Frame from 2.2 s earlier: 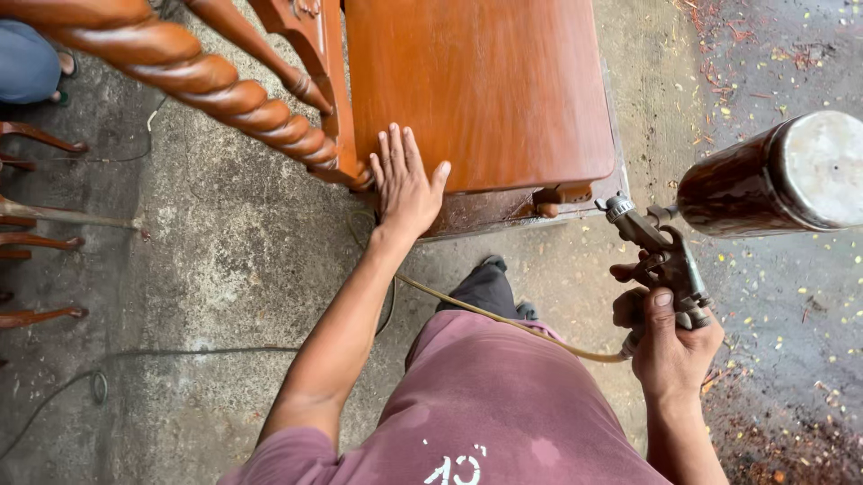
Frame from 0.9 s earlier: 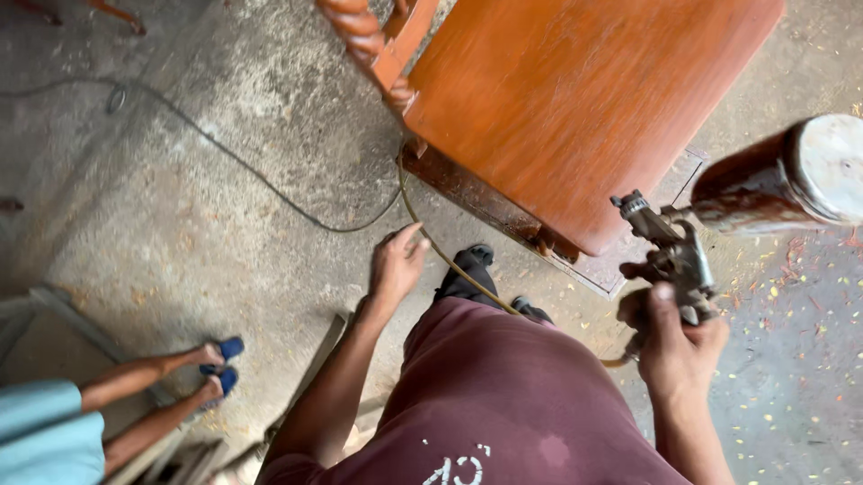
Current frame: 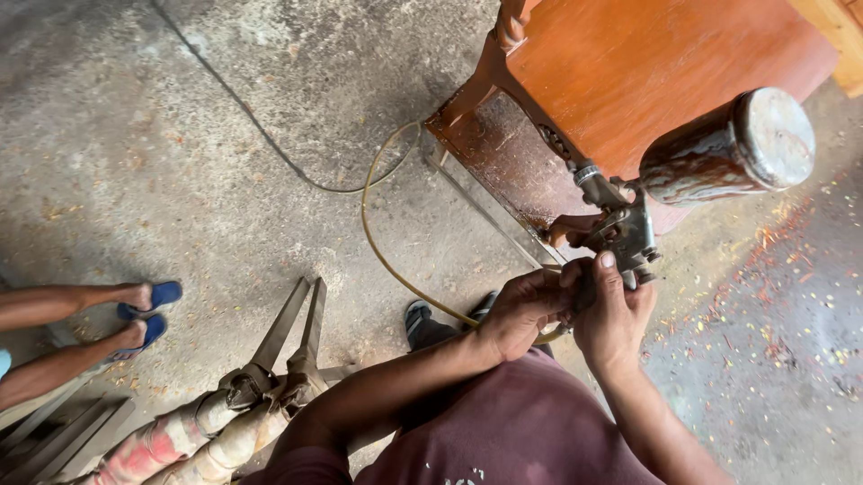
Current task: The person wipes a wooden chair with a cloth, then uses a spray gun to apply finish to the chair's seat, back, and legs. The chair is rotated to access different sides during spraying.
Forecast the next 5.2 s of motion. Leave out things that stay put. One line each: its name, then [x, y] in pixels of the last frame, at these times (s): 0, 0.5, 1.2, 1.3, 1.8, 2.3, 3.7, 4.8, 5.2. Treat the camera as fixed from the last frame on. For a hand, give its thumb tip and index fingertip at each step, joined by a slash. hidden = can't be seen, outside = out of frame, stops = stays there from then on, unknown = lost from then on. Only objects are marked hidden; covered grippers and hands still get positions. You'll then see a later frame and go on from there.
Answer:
metal spray gun with paint cup: [634, 216] [473, 218] [444, 200] [448, 198] [437, 193] [460, 177] [306, 132] [306, 102] [340, 173]
long yellowish air hose: [375, 249] [435, 219] [414, 88] [416, 84] [452, 77] [406, 215] [107, 275] [108, 246] [192, 254]
left hand: [567, 296]/[574, 283] [501, 220]/[497, 213] [470, 209]/[457, 198] [475, 205]/[461, 193] [463, 191]/[455, 184] [489, 198]/[476, 190] [334, 242]/[342, 241] [346, 208]/[360, 205] [342, 248]/[355, 227]
right hand: [606, 256]/[589, 244] [547, 250]/[534, 222] [585, 90]/[572, 88] [591, 109]/[575, 113] [634, 120]/[611, 98] [491, 258]/[492, 188] [256, 174]/[260, 175] [234, 135]/[256, 131] [332, 219]/[348, 208]

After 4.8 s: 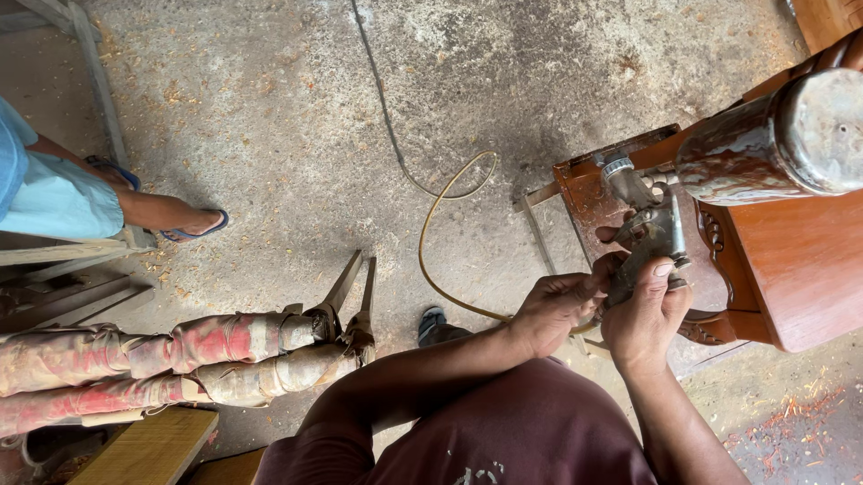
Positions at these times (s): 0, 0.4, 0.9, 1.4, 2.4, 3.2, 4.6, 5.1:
metal spray gun with paint cup: [663, 216] [658, 291] [677, 423] [769, 450] [788, 153] outside outside outside
carved wooden chair with twisted posts: [802, 236] [802, 236] [802, 236] [802, 236] [802, 236] [802, 236] [802, 236] outside
long yellowish air hose: [422, 249] [451, 268] [556, 323] [617, 356] [572, 2] outside outside outside
left hand: [592, 289]/[601, 290] [588, 331]/[597, 313] [678, 484]/[695, 477] outside [687, 77]/[722, 37] outside unknown
right hand: [670, 264]/[631, 233] [645, 335]/[629, 311] [641, 462]/[645, 444] [701, 466]/[713, 446] [741, 167]/[741, 162] outside/[862, 1] outside outside

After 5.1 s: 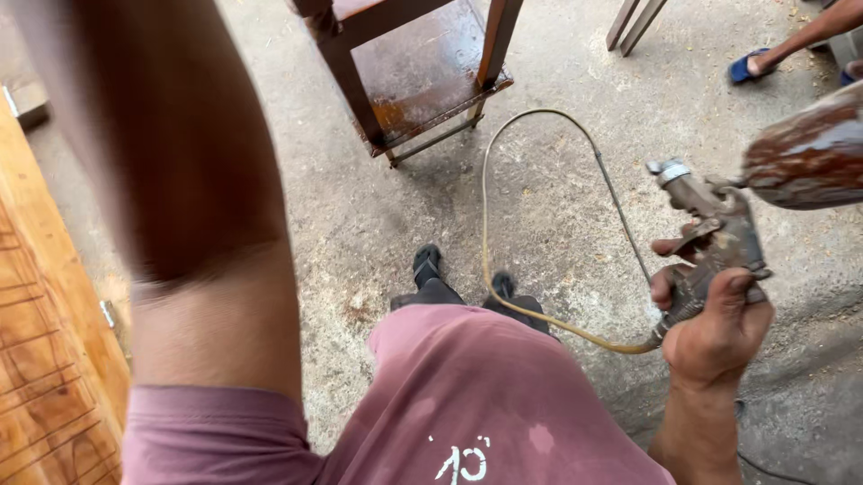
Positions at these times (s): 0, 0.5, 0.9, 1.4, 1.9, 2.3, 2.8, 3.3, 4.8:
metal spray gun with paint cup: [728, 216] [788, 155] hidden hidden hidden hidden hidden hidden outside
long yellowish air hose: [487, 269] [494, 385] outside outside [416, 481] [516, 484] [633, 404] [608, 466] [441, 430]
right hand: [746, 270]/[705, 222] [821, 265]/[737, 167] unknown

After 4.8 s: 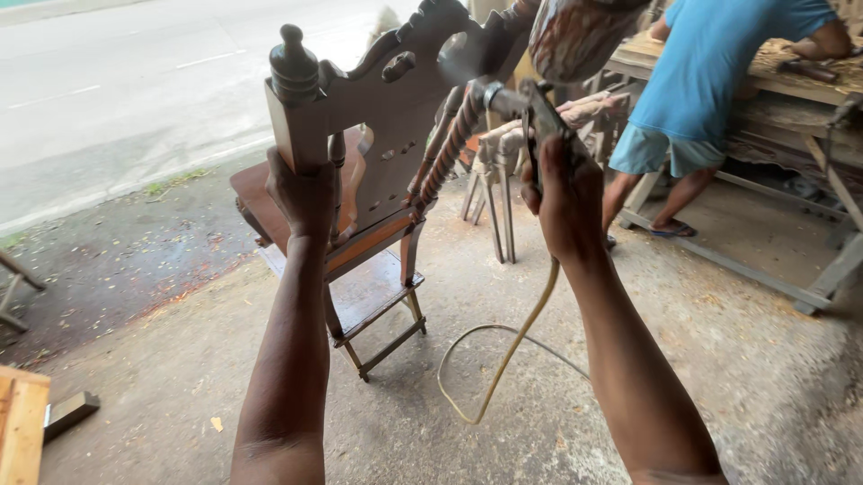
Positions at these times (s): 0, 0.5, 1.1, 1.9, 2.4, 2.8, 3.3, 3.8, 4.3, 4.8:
metal spray gun with paint cup: [546, 108] outside outside outside outside [716, 84] outside outside outside outside
carved wooden chair with twisted posts: [375, 202] [435, 188] [450, 186] [442, 193] [434, 193] [431, 187] [407, 173] [339, 148] [311, 142] [284, 126]
long yellowish air hose: [475, 420] [680, 345] [695, 325] [720, 237] [589, 347] [631, 344] [574, 358] [468, 289] [367, 195] [415, 228]
left hand: [329, 148]/[302, 158] [352, 172]/[328, 165] [331, 173]/[310, 165] [349, 179]/[325, 169] [344, 179]/[323, 170] [337, 173]/[312, 165] [306, 133]/[282, 120] [269, 110]/[251, 99] [282, 137]/[258, 128] [291, 175]/[252, 158]
right hand: [556, 137]/[534, 164] outside/[596, 58] outside/[561, 48] outside outside outside [669, 13]/[631, 50] outside outside outside

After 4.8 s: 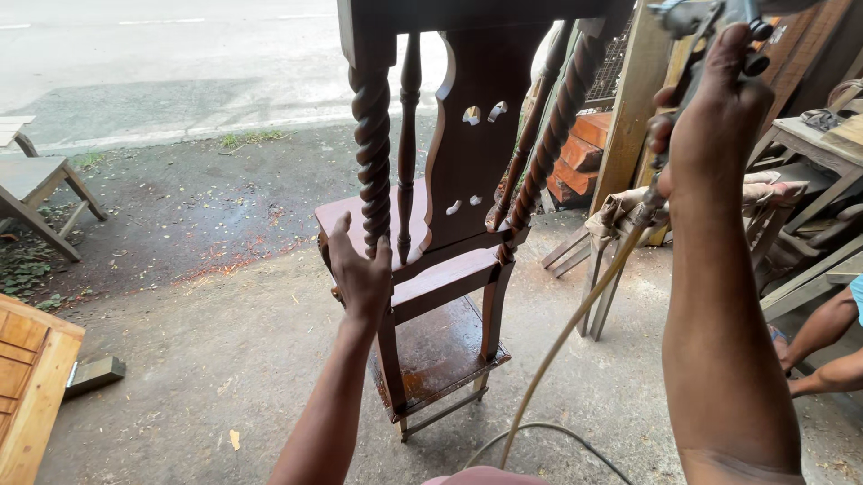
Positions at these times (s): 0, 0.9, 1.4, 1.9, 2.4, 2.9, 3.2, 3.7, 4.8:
metal spray gun with paint cup: [721, 16] [546, 134] [667, 55] [620, 123] [543, 255] [499, 331] [500, 339] [559, 274] [767, 58]
long yellowish air hose: [533, 384] [529, 399] [534, 368] [457, 354] [439, 391] [459, 427] [481, 434] [484, 404] [519, 312]
left hand: [383, 239]/[347, 213] [583, 235]/[594, 207] [552, 401]/[545, 386] [437, 380]/[437, 382] [415, 402]/[409, 399] [446, 430]/[438, 429] [472, 425]/[464, 424] [466, 405]/[460, 401] [497, 329]/[496, 326]
right hand: [738, 38]/[685, 81] [558, 230]/[543, 249] [664, 81]/[641, 107] [613, 149]/[631, 166] [530, 288]/[552, 294] [503, 355]/[522, 344] [502, 365]/[519, 358] [551, 301]/[567, 310] [724, 63]/[736, 82]

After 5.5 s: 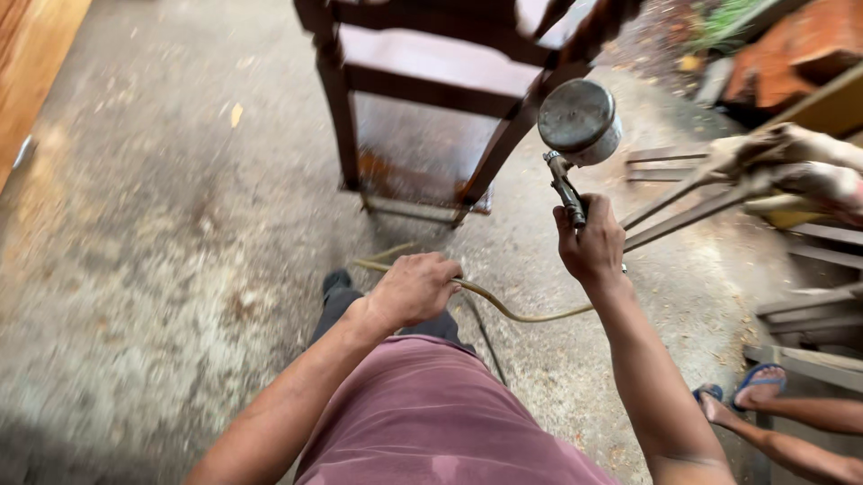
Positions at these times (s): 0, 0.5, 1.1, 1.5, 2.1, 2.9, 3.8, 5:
metal spray gun with paint cup: [564, 168] [494, 218] [738, 111] [701, 89] [650, 58] outside outside outside
long yellowish air hose: [472, 287] [480, 321] [475, 309] [460, 316] [497, 286] [523, 284] [508, 324] [454, 331]
left hand: [455, 287]/[451, 277] [467, 322]/[463, 316] [444, 305]/[440, 295] [422, 305]/[422, 294] [468, 295]/[459, 277] [460, 294]/[452, 285] [461, 313]/[453, 309] [423, 325]/[416, 319]
right hand: [556, 207]/[580, 199] [498, 241]/[515, 232] [712, 164]/[735, 168] outside [658, 129]/[682, 125] outside outside outside

